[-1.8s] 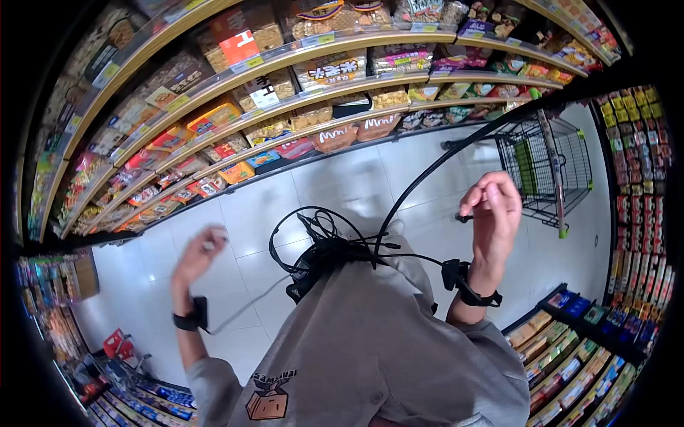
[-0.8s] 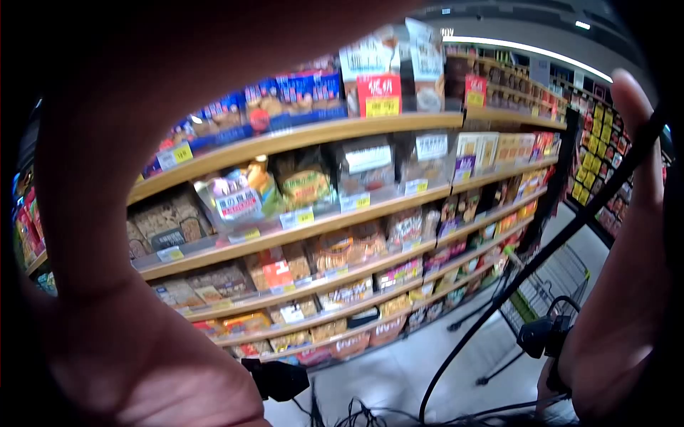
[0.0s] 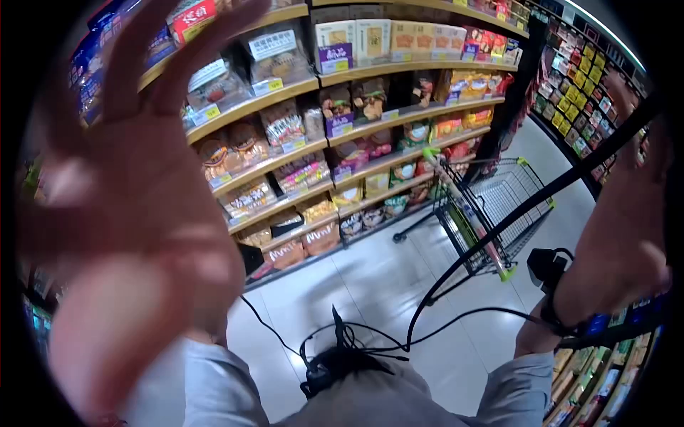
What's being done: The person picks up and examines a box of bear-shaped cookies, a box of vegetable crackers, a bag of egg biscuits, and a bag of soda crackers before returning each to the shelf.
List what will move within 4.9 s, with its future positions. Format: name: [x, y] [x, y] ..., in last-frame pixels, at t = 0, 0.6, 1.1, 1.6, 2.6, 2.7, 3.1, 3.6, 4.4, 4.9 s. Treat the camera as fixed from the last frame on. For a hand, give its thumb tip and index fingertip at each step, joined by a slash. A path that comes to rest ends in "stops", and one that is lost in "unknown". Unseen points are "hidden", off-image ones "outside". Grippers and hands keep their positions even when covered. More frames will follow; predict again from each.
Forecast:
tan bear cookie box: [423, 41] [423, 41] [423, 41] [425, 38] [425, 39] [425, 40] [425, 40] [441, 31] [512, 93] [512, 110]
shopping cart with green corners: [486, 213] [493, 207] [491, 204] [498, 196] [503, 188] [503, 189] [504, 188] [505, 188] stops

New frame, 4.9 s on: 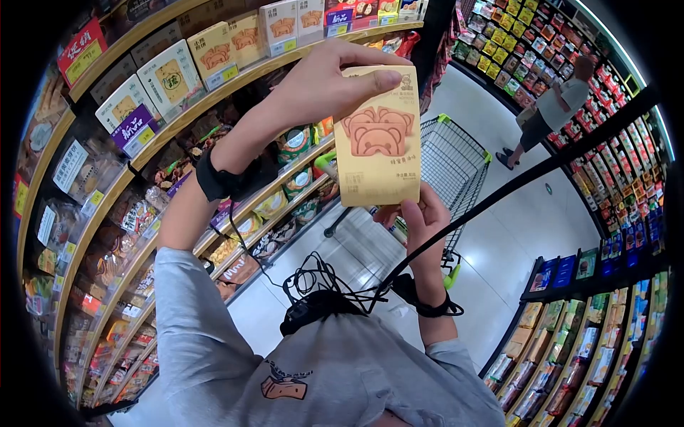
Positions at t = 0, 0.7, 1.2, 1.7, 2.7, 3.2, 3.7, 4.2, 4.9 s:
tan bear cookie box: [378, 137] [379, 142] [319, 74] [255, 19] [252, 17] [251, 35] [250, 41] stops
left hand: [400, 78]/[403, 69] [404, 95]/[407, 78] [316, 74]/[329, 27] [259, 4]/outside [254, 1]/outside [246, 21]/[245, 10] [219, 39]/[215, 22] [215, 21]/[212, 8] [209, 39]/[201, 23]
right hand: [401, 197]/[393, 176] [399, 204]/[398, 182] [424, 226]/[405, 213] [456, 252]/[428, 246] [444, 260]/[420, 258] [435, 258]/[412, 257] [428, 257]/[408, 258] [421, 258]/[401, 262] [443, 249]/[427, 251]

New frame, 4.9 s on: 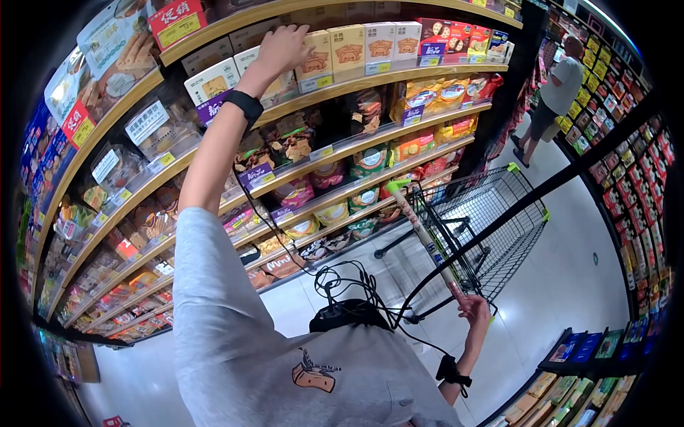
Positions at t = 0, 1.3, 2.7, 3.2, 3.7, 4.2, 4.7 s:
white vegetable cracker box: [267, 73] [264, 76] [391, 184] [411, 199] [387, 224] [381, 221] [358, 246]
shopping cart with green corners: [479, 233] [476, 236] [467, 242] stops
left hand: [310, 44]/[303, 26] [266, 63]/[252, 42] [401, 130]/[395, 123] [409, 154]/[408, 149] [390, 180]/[398, 198] [384, 241]/[362, 191] [367, 280]/[308, 206]
right hand: [485, 297]/[470, 295] [465, 288]/[465, 297] [436, 260]/[447, 228] [410, 252]/[439, 228] [389, 260]/[414, 231] [387, 255]/[412, 216] [380, 248]/[413, 203]

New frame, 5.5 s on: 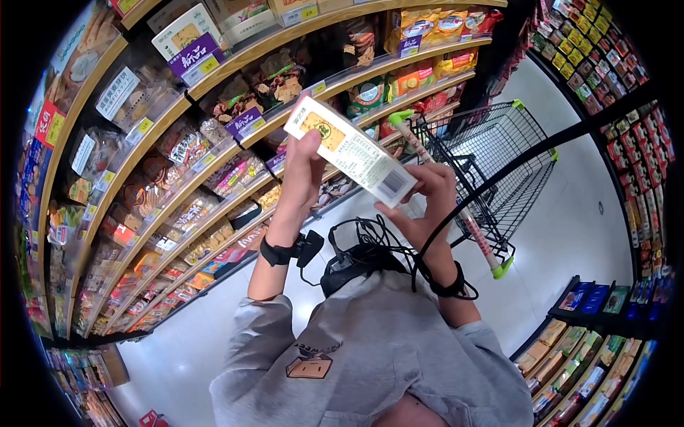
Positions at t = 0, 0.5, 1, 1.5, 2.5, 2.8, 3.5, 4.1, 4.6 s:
white vegetable cracker box: [349, 152] [343, 159] [346, 155] [330, 153] [289, 163] [316, 162] [321, 158] [319, 186] [333, 202]
left hand: [315, 126]/[310, 96] [321, 122]/[317, 88] [323, 117]/[324, 87] [321, 137]/[324, 117] [253, 142]/[302, 113] [270, 159]/[313, 138] [268, 162]/[301, 140] [265, 167]/[303, 143] [309, 165]/[336, 151]
right hand: [379, 197]/[413, 163] [365, 221]/[381, 184] [367, 216]/[383, 180] [351, 215]/[362, 179] [336, 212]/[339, 165] [354, 192]/[361, 156] [366, 199]/[377, 157] [353, 251]/[363, 200] [358, 264]/[362, 207]

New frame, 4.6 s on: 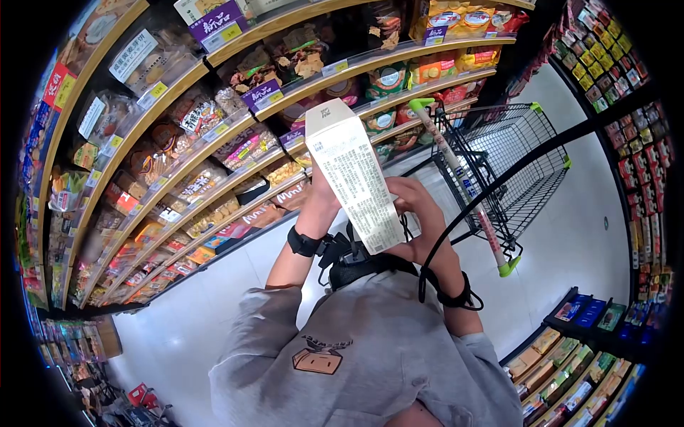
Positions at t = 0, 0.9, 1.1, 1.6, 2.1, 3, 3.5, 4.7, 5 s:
white vegetable cracker box: [354, 176] [356, 164] [345, 160] [353, 132] [396, 152] [370, 134] outside outside outside
left hand: [332, 135]/[359, 125] [294, 133]/[345, 117] [282, 133]/[336, 114] [309, 107]/[329, 102] [373, 130]/[373, 124] [356, 108]/[345, 68] [308, 14]/outside outside outside
right hand: [374, 243]/[384, 184] [410, 213]/[411, 185] [472, 184]/[478, 170] [474, 201]/[481, 192] [421, 186]/[428, 153] [399, 166]/[410, 136] [451, 164]/[462, 146] [456, 177]/[457, 165] [457, 179]/[456, 169]

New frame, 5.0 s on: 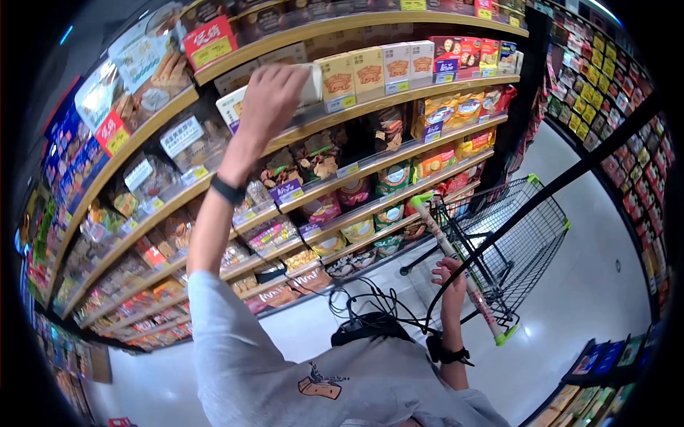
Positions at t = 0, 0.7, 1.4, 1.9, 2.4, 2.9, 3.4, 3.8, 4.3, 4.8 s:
white vegetable cracker box: [297, 89] [388, 253] [374, 236] [294, 86] [292, 81] [297, 95] stops
left hand: [295, 90]/[306, 68] [354, 238]/[357, 242] [374, 232]/[379, 195] [293, 92]/[286, 64] [287, 72]/[280, 53] [294, 77]/[287, 69] [293, 74]/[291, 64] [288, 74]/[281, 65] [246, 90]/[229, 93] [232, 103]/[225, 93]
right hand: [444, 265]/[444, 257] [428, 220]/[426, 196] [386, 257]/[397, 230] [417, 249]/[419, 231] [422, 254]/[417, 244] [422, 262]/[418, 256] [417, 264]/[412, 262] [421, 266]/[413, 266] [423, 270]/[417, 266] [414, 272]/[408, 270]

